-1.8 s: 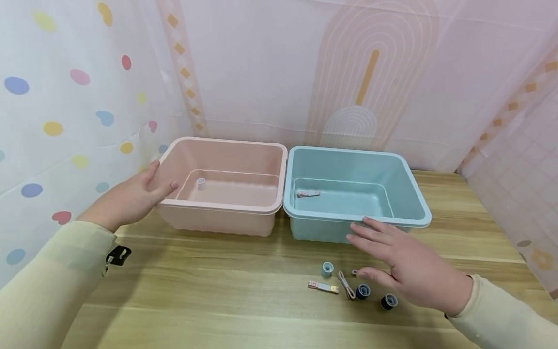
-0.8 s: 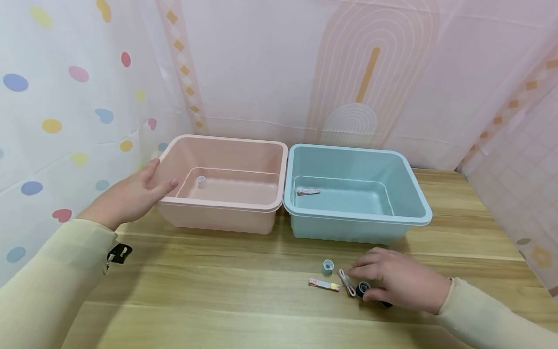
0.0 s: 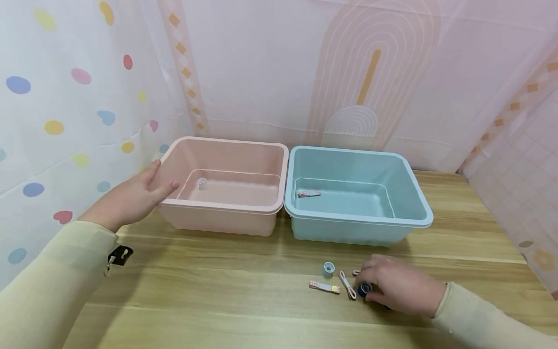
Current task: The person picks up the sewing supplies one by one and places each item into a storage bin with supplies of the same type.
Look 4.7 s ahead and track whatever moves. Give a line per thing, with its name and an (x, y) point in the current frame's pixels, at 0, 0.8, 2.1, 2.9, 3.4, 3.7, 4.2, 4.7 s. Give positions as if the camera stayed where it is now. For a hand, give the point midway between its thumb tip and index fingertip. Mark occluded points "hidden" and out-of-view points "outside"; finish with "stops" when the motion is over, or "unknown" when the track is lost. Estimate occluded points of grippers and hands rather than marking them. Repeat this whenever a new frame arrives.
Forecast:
dark blue thread spool: (364, 290) (360, 282) (343, 268) (326, 256) (318, 245) (313, 237) (306, 226) (294, 215)
right hand: (345, 291) (345, 283) (327, 269) (315, 259) (306, 249) (302, 241) (294, 229) (282, 220)

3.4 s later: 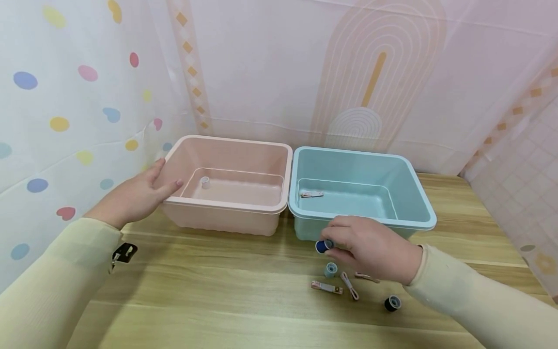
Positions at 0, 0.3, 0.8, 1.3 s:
dark blue thread spool: (323, 245) (319, 237) (312, 226) (301, 215)
right hand: (310, 249) (306, 241) (298, 229) (287, 220)

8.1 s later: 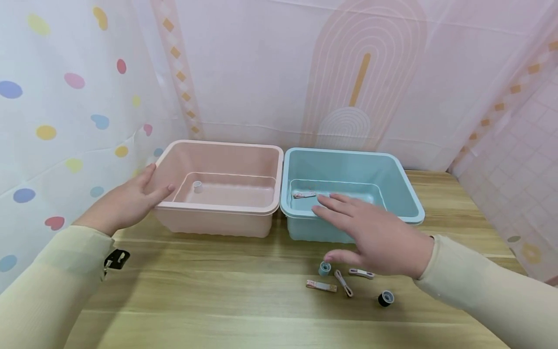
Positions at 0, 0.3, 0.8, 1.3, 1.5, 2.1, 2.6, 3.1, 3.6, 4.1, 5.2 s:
black thread spool: (386, 299) (386, 299) (386, 299) (386, 299) (386, 299) (386, 298) (386, 298) (386, 299) (383, 293) (376, 283) (359, 265)
right hand: (305, 232) (318, 248) (336, 276) (356, 290) (360, 295) (367, 298) (369, 300) (369, 301) (370, 294) (362, 283) (345, 267)

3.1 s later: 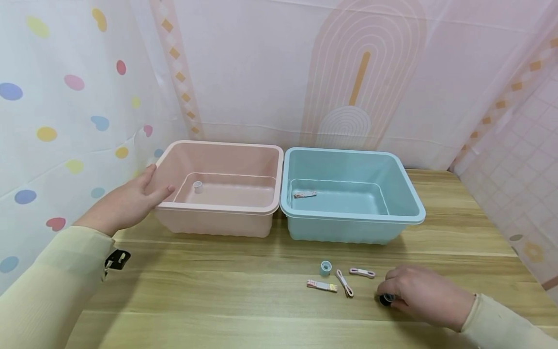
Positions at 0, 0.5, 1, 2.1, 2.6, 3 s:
black thread spool: (387, 299) (383, 293) (377, 283) (360, 265) (342, 250) (325, 238)
right hand: (370, 300) (371, 294) (363, 283) (346, 267) (331, 252) (315, 238)

